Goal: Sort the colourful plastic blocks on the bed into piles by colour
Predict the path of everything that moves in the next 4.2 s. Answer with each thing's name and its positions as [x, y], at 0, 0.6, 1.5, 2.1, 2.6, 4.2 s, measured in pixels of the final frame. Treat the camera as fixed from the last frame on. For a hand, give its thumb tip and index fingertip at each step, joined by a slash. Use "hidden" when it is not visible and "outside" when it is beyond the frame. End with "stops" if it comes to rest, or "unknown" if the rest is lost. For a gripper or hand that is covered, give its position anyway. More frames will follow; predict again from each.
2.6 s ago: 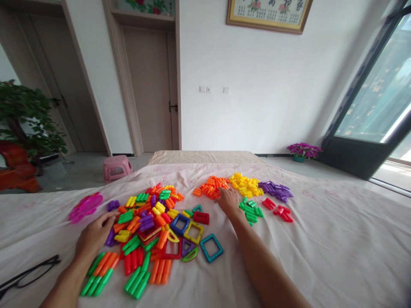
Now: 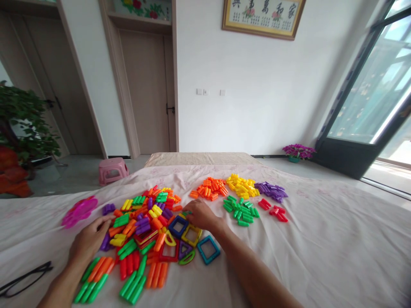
small green block: [187, 213] [186, 214] [228, 205] hidden hidden hidden
right hand: [188, 216]/[181, 213] [190, 217]/[181, 212] [227, 194]/[225, 196] [186, 218]/[184, 216] [213, 192]/[213, 191] [185, 211]/[180, 211]

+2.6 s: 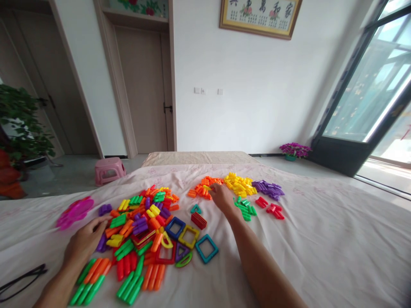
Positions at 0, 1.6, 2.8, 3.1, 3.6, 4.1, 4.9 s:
small orange block: hidden hidden hidden hidden [181, 203] [198, 192] hidden
left hand: [106, 220]/[107, 219] [106, 220]/[109, 219] [106, 220]/[109, 219] [106, 220]/[109, 220] [106, 221]/[109, 218] [120, 216]/[122, 208] [135, 201]/[140, 197]
right hand: [210, 191]/[210, 190] [183, 210]/[178, 211] [170, 219]/[170, 222] [172, 220]/[169, 222] [186, 201]/[183, 202] [200, 196]/[195, 191] [192, 202]/[188, 202]

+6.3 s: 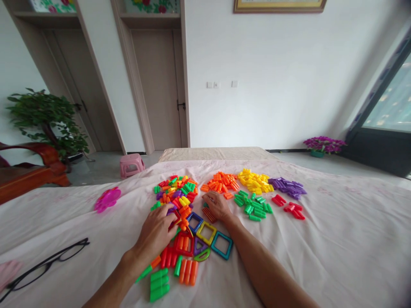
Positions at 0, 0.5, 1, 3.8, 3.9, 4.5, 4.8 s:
stack of square magnetic tiles with red and yellow faces: [175, 222] [170, 205] [170, 203] hidden [134, 209] stops
left hand: [174, 223]/[176, 223] [166, 202]/[169, 200] [165, 201]/[169, 198] unknown
right hand: [205, 196]/[203, 202] [206, 196]/[204, 200] [206, 196]/[204, 201] [226, 188]/[220, 185] [212, 195]/[206, 192] [179, 210]/[170, 202] [188, 209]/[183, 203]

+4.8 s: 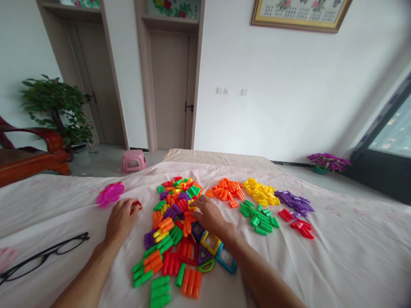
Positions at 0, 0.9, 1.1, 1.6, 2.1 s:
small red block: hidden [191, 217] [191, 217] [190, 214] [198, 206]
right hand: [194, 214]/[188, 207] [232, 191]/[232, 184] [222, 194]/[217, 190] [194, 217]/[189, 211] [204, 207]/[202, 205]

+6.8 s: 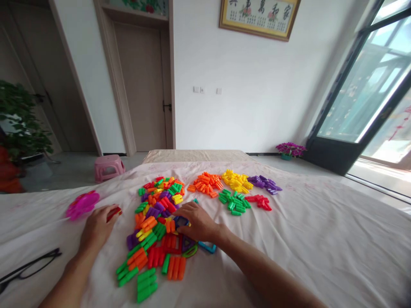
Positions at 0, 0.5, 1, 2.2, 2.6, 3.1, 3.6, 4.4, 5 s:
red square magnetic tile: [172, 243] [172, 243] [172, 243] [170, 241] [171, 229] [178, 216] stops
orange tube block: [171, 242] [171, 242] [171, 242] [171, 242] [171, 242] [171, 242] [170, 242] [203, 193] hidden
small orange block: [170, 226] [185, 206] [216, 185] hidden hidden hidden hidden hidden hidden
right hand: [177, 231]/[173, 217] [185, 208]/[182, 206] [214, 188]/[212, 183] [169, 250]/[172, 241] [175, 233]/[175, 233] [180, 223]/[178, 223] [171, 250]/[170, 237] [199, 192]/[202, 194] [186, 212]/[184, 208]

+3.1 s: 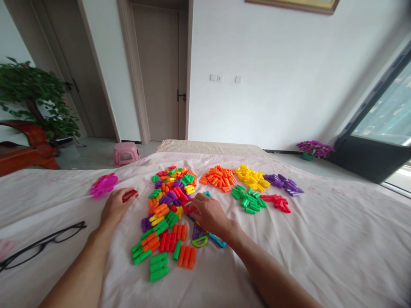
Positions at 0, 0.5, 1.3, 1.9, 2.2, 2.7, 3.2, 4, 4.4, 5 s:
orange four-tube block: [187, 257] [187, 257] [187, 257] [187, 257] [187, 256] [190, 216] [225, 183] hidden hidden hidden
orange tube block: [180, 232] [181, 230] [217, 186] hidden hidden hidden hidden hidden hidden hidden
red tube block: [168, 242] [168, 242] [168, 242] [168, 242] [168, 242] [168, 242] [168, 242] [168, 242] [168, 242] [176, 220]
right hand: [192, 214]/[190, 214] [183, 239]/[182, 226] [213, 185]/[215, 187] [199, 204]/[196, 200] [187, 260]/[183, 243] [189, 220]/[192, 215] [223, 181]/[224, 174] [192, 214]/[186, 210] [183, 221]/[179, 220] [179, 223]/[179, 215]

